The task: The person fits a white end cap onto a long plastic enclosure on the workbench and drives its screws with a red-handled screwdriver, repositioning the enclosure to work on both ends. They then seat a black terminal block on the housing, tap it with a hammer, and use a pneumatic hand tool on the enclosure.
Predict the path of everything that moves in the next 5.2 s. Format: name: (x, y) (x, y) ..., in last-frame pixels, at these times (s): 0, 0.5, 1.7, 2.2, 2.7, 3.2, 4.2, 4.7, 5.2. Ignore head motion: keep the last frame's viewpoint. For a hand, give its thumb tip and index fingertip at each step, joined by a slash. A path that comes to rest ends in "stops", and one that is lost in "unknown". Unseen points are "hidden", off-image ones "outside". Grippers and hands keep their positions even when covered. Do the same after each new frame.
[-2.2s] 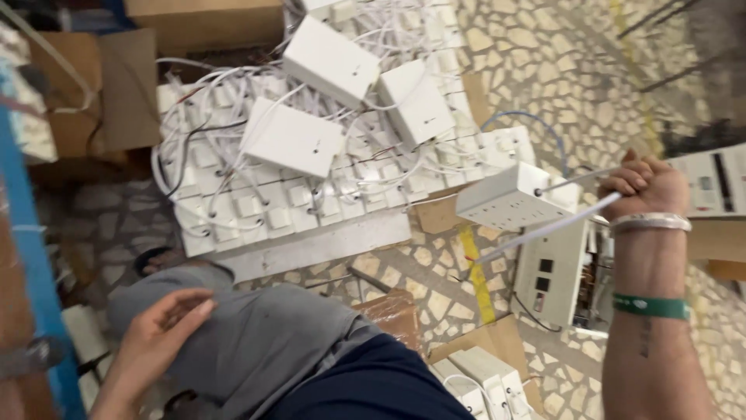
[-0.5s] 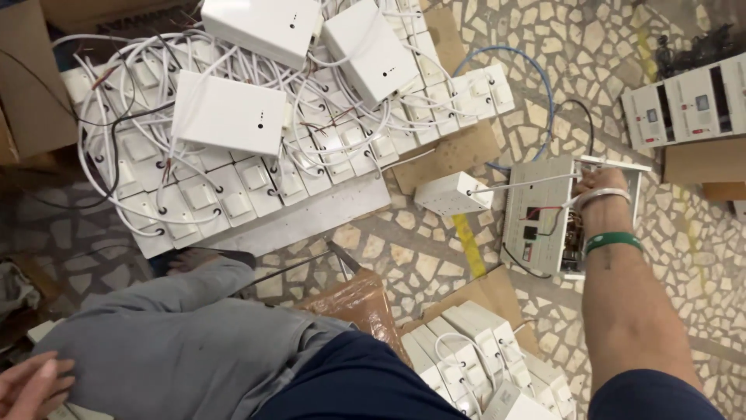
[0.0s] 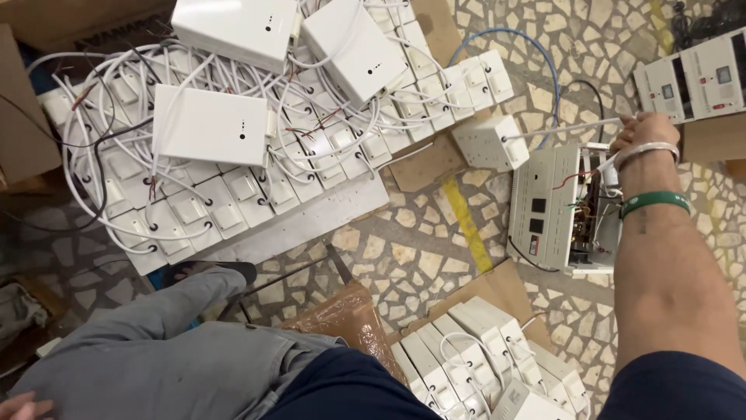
white enclosure with cable: (490, 144) (485, 128) (466, 178) hidden hidden hidden hidden hidden hidden
right hand: (645, 120)/(631, 113) (630, 91)/(622, 87) unknown

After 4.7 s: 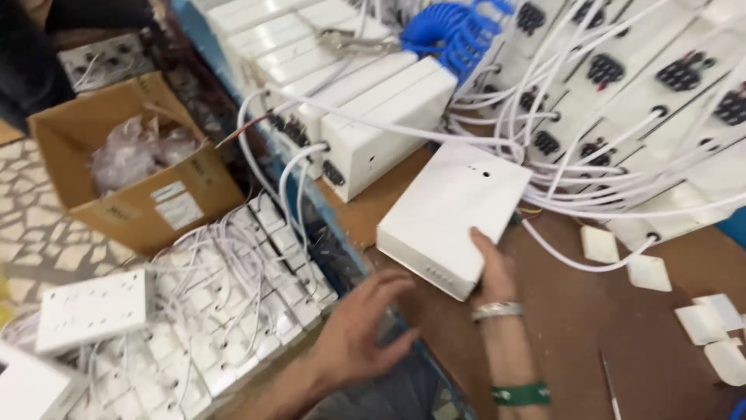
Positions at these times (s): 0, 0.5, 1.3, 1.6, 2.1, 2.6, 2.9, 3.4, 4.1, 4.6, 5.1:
white enclosure with cable and black terminal block: (455, 216) (505, 341) (619, 347) (652, 349) (637, 352) (615, 365) (615, 365) (640, 382) (618, 343) (606, 343) (605, 343)
left hand: (412, 334)/(414, 283) (474, 342)/(466, 297) (574, 309)/(569, 260) (578, 308)/(573, 260) (505, 340)/(513, 292) outside (616, 324)/(621, 283) (604, 314)/(634, 292) (587, 286)/(611, 277) (581, 287)/(600, 278) (584, 287)/(600, 278)
right hand: (477, 237)/(474, 238) outside/(570, 361) (695, 404)/(719, 355) (713, 410)/(724, 362) outside/(718, 361) outside outside outside outside outside outside

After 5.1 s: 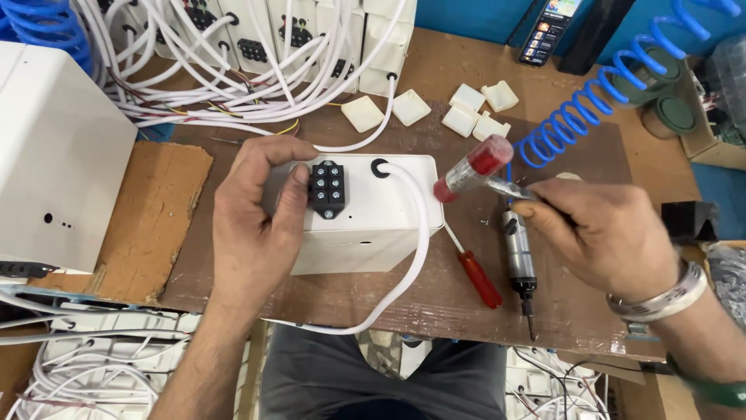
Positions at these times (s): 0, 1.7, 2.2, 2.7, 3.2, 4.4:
white enclosure with cable and black terminal block: (356, 212) (294, 214) (370, 230) (356, 241) (355, 240) (340, 225)
red-tipped hammer with black grip: (542, 203) hidden (585, 310) (585, 310) (611, 323) (435, 299)
left hand: (304, 178)/(311, 160) (367, 250)/(381, 204) (247, 270)/(240, 201) (448, 274)/(404, 197) (439, 271)/(394, 193) (219, 192)/(246, 189)

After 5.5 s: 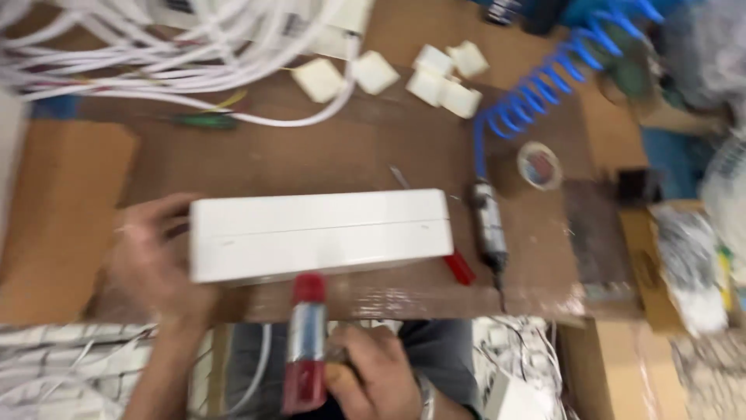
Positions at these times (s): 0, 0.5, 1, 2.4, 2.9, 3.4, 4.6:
white enclosure with cable and black terminal block: (321, 236) (311, 248) (309, 248) (309, 251) (319, 244) (310, 244) (336, 245)
red-tipped hammer with black grip: (326, 356) (561, 294) (569, 287) hidden (196, 111) (175, 130) (594, 210)
left hand: (164, 236)/(187, 201) (393, 235)/(348, 202) (358, 231)/(342, 199) (367, 229)/(326, 206) (351, 203)/(315, 211) (344, 200)/(311, 207) (413, 267)/(340, 211)
right hand: (330, 366)/(331, 355) (553, 297)/(557, 281) (485, 231)/(453, 194) unknown

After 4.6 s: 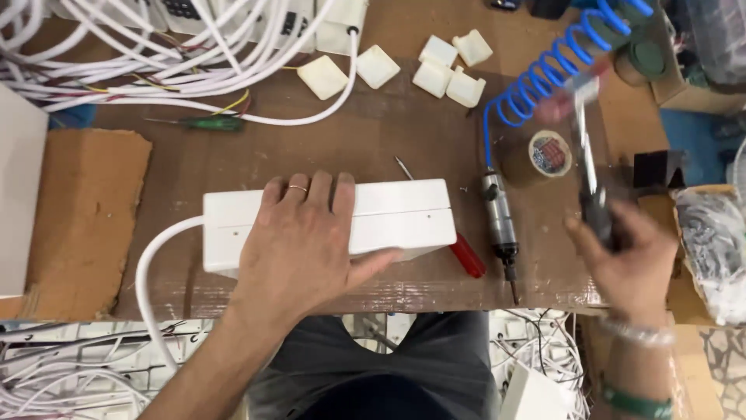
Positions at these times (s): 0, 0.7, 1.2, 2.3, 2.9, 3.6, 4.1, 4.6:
white enclosure with cable and black terminal block: (330, 226) (306, 225) (308, 229) stops
red-tipped hammer with black grip: (594, 192) (580, 270) stops
silver pneumatic screwdriver with blue hose: (500, 219) (500, 219) (500, 219) (500, 219) (495, 229) (624, 260) (602, 277) (600, 275)
small screw: hidden hidden hidden (424, 298) (430, 314) (431, 307) (424, 299) (422, 300)
left hand: (405, 247)/(334, 193) (415, 253)/(361, 176) (422, 249)/(371, 180) (418, 310)/(423, 297) (423, 324)/(425, 315) (420, 316)/(432, 305) (416, 309)/(423, 296) (415, 310)/(423, 297)
right hand: (572, 225)/(590, 210) (501, 224)/(500, 211) (460, 196)/(459, 188) (440, 269)/(455, 237) (494, 251)/(519, 232) (599, 258)/(574, 239) (602, 262)/(578, 248) (599, 266)/(569, 245)

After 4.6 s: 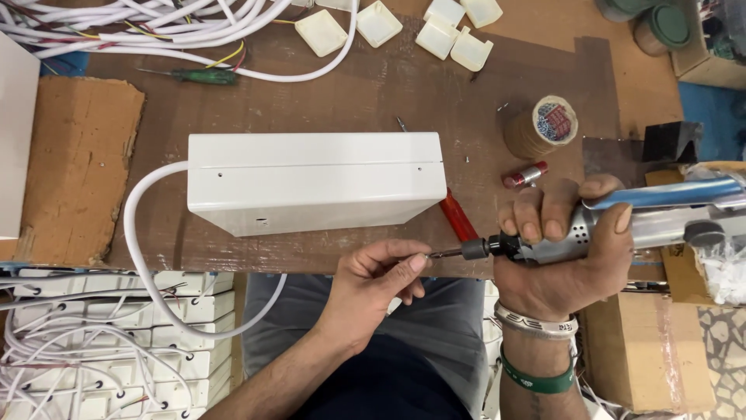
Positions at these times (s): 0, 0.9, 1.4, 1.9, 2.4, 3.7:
white enclosure with cable and black terminal block: (317, 183) (318, 175) (323, 180) (327, 182) (335, 180) (340, 177)
silver pneumatic screwdriver with blue hose: (624, 224) (642, 94) (611, 82) (609, 96) (614, 92) (597, 96)
small screw: (427, 255) (424, 161) (434, 153) (429, 156) (427, 155) hidden
left hand: (420, 265)/(427, 253) (429, 163)/(438, 115) (430, 196)/(428, 117) (441, 203)/(403, 143) (441, 199)/(406, 151) (453, 195)/(409, 153)
right hand: (624, 214)/(592, 193) (554, 93)/(553, 63) (512, 87)/(513, 55) (486, 111)/(505, 73) (483, 120)/(518, 72) (465, 123)/(494, 82)

